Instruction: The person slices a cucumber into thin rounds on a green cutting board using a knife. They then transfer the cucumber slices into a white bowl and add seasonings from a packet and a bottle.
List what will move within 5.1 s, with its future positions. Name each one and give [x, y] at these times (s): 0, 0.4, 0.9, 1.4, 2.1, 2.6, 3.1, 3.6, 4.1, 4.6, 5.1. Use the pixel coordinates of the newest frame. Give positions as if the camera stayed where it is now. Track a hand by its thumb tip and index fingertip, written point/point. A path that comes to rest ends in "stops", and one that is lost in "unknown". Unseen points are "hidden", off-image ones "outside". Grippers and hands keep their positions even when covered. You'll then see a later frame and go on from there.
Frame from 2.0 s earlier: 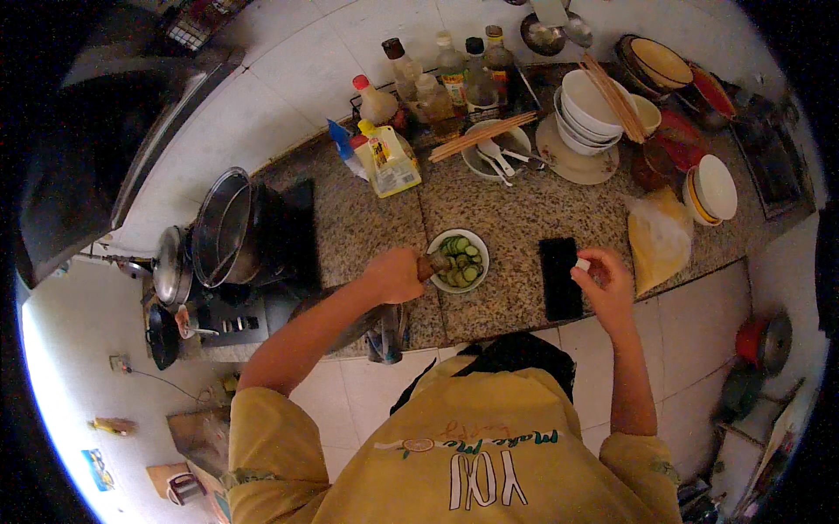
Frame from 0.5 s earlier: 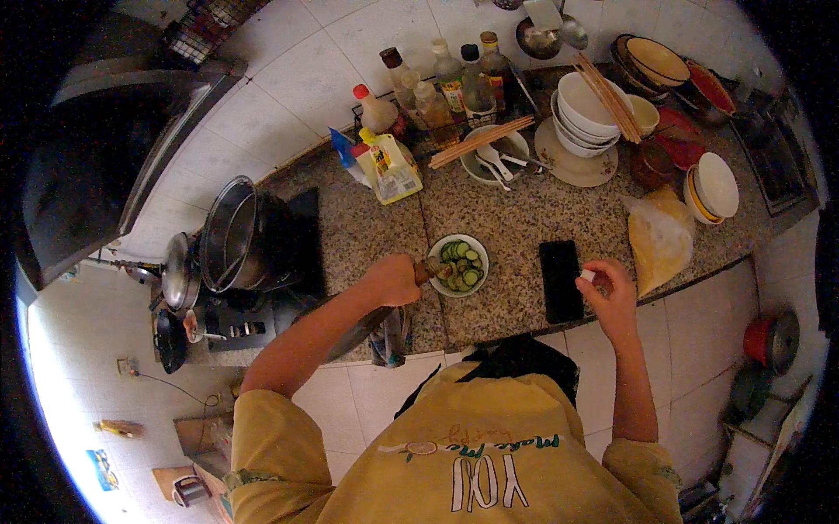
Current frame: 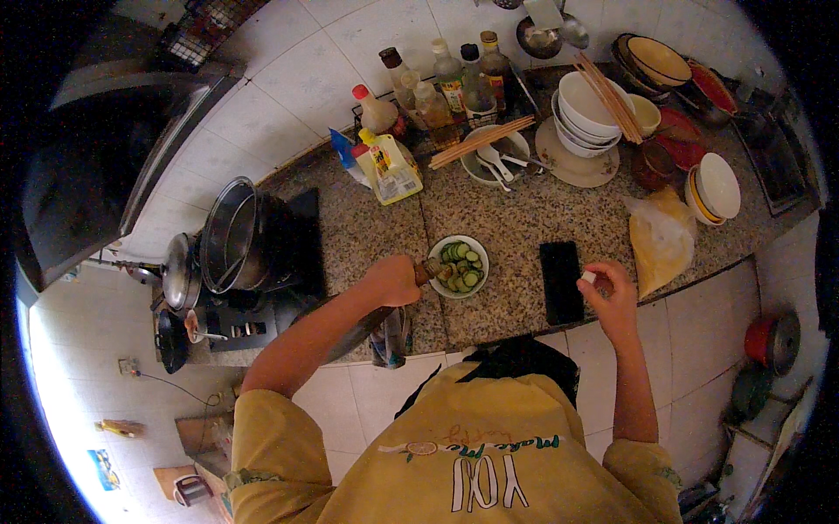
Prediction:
large dark sauce bottle: [363, 318] [363, 318] [364, 317] [369, 296] [362, 294] [362, 303] [358, 306] [362, 304] [367, 298] [370, 299] [348, 299]
white bottle cap: [589, 276] [589, 275] [591, 273] [488, 327] [400, 306] [321, 265] [305, 271] [307, 265] [322, 264] [353, 237] [333, 242]
left hand: [411, 292]/[400, 287] [413, 291]/[403, 286] [414, 290]/[404, 282] [410, 265]/[395, 260] [379, 272]/[374, 266] [378, 269]/[372, 264] [375, 271]/[372, 255] [378, 268]/[374, 256] [392, 267]/[388, 252] [402, 258]/[395, 249] [356, 260]/[350, 261]
right hand: [581, 284]/[590, 270] [581, 283]/[589, 266] [584, 280]/[591, 266] [488, 323]/[469, 265] [378, 302]/[362, 246] [332, 288]/[289, 188] [327, 286]/[256, 246] [334, 282]/[264, 231] [338, 262]/[277, 216] [344, 251]/[314, 204] [481, 255]/[484, 241]

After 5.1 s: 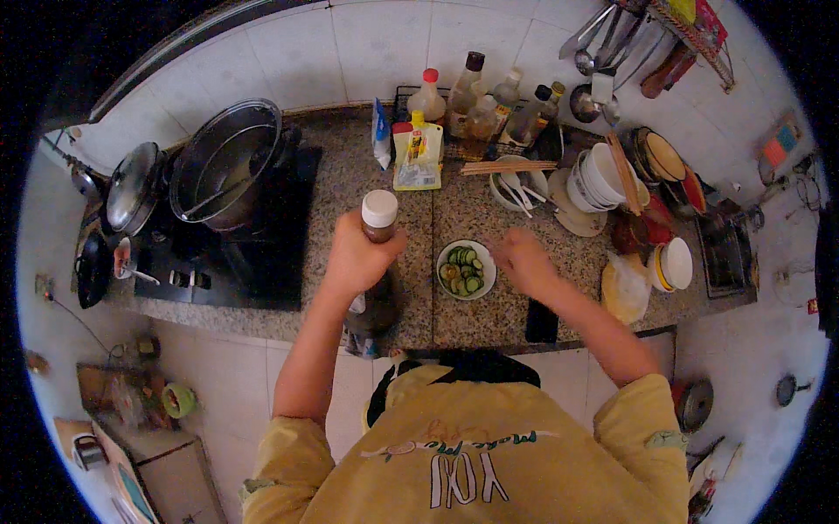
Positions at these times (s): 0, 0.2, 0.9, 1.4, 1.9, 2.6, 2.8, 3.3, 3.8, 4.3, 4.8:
large dark sauce bottle: [376, 272] [380, 276] [363, 280] [354, 284] [350, 281] [351, 280] [350, 283] [326, 301] [271, 448] [279, 439] [385, 370]
white bottle cap: [380, 207] [389, 210] [347, 217] [337, 222] [329, 217] [326, 220] [327, 224] [276, 272] [216, 447] [247, 429] [407, 364]
metal cabinet door: hidden hidden hidden hidden hidden hidden hidden [454, 352] [427, 343] [422, 354] [466, 401]
left hand: [402, 234]/[390, 233] [405, 238]/[393, 237] [378, 239]/[369, 235] [369, 243]/[361, 241] [366, 239]/[357, 238] [363, 239]/[355, 235] [364, 242]/[356, 244] [334, 277]/[320, 274] [254, 429]/[245, 431] [270, 419]/[268, 423] [413, 369]/[409, 359]
right hand: [488, 265]/[491, 253] [480, 277]/[485, 266] [475, 263]/[476, 253] [478, 258]/[474, 247] [475, 263]/[479, 257] [469, 264]/[473, 262] [492, 268]/[502, 249] [498, 343]/[490, 345] [440, 332]/[430, 328] [467, 349]/[453, 344] [487, 399]/[507, 390]

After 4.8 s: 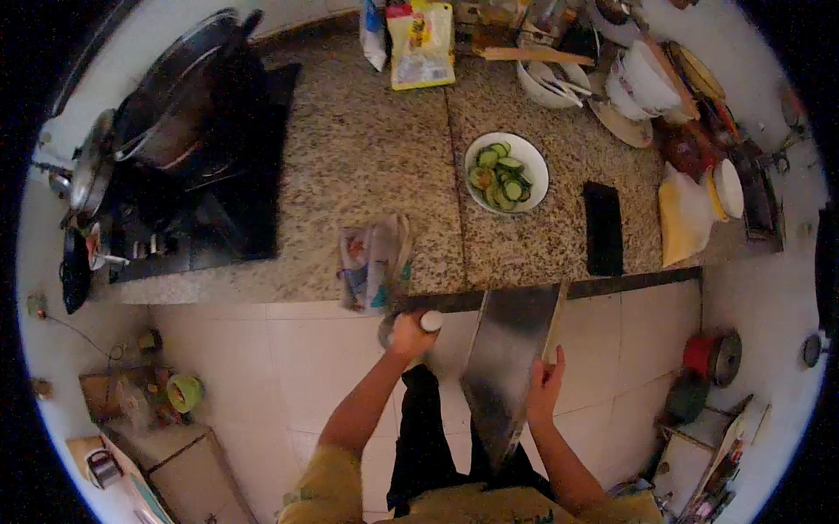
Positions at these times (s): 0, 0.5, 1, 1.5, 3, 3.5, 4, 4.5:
metal cabinet door: [511, 364] [530, 367] [526, 371] [523, 365] [453, 303] hidden hidden hidden
gray patterned dishcloth: [374, 262] [374, 262] [374, 262] [374, 262] [384, 242] [384, 260] [258, 243] [219, 255]
left hand: [439, 327]/[433, 315] [467, 285]/[459, 276] [467, 280]/[459, 272] [464, 282]/[455, 274] [391, 271]/[390, 236] [378, 283]/[373, 254] [255, 256]/[255, 241] [370, 243]/[367, 215]
right hand: [537, 361]/[559, 347] [553, 384]/[579, 367] [552, 382]/[574, 360] [550, 381]/[571, 360] [476, 313]/[472, 301] [398, 260]/[395, 249] [432, 262]/[451, 261] [566, 114]/[567, 111]

